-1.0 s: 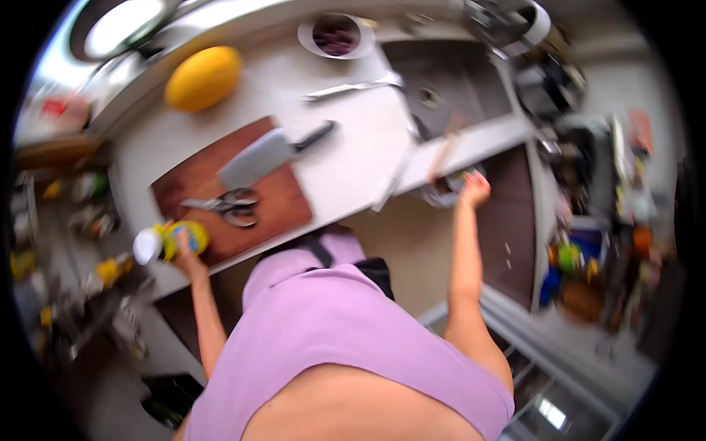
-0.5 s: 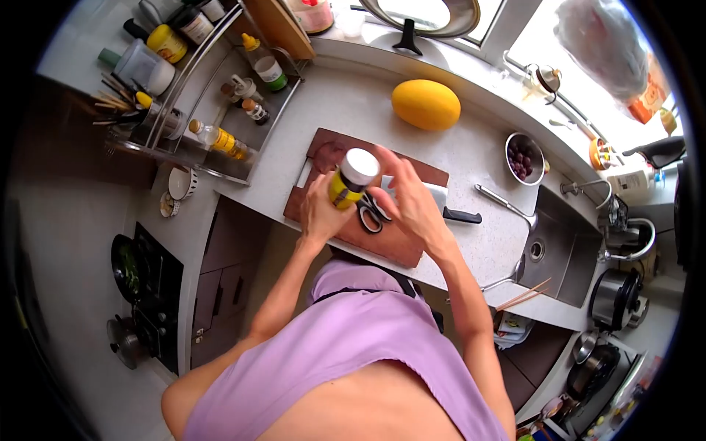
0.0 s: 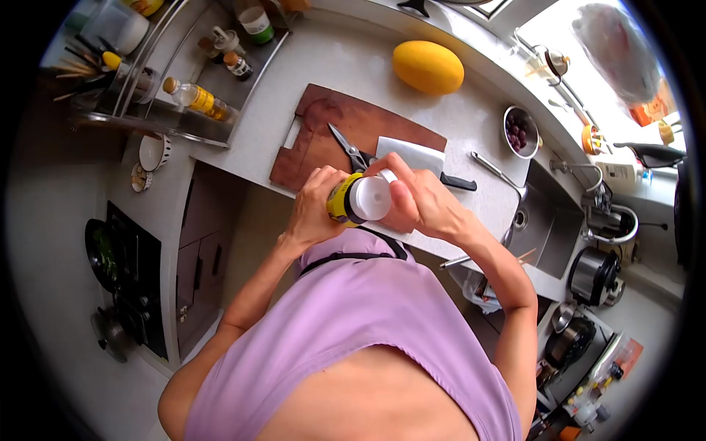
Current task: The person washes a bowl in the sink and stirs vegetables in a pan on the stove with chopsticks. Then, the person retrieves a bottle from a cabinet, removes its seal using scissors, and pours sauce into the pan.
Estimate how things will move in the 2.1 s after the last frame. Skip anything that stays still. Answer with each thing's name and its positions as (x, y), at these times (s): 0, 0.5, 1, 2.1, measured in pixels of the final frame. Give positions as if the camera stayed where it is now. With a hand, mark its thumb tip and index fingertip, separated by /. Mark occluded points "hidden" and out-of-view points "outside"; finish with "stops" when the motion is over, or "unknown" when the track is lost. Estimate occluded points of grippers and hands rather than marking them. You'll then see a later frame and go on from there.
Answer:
yellow-labeled sauce bottle with white flip cap: (353, 198) (338, 195) (327, 199) (82, 272)
left hand: (355, 208)/(349, 182) (354, 196)/(354, 167) (348, 218)/(343, 179) (176, 345)/(172, 342)
right hand: (383, 186)/(382, 173) (415, 132)/(349, 169) (359, 217)/(366, 152) (83, 262)/(70, 259)

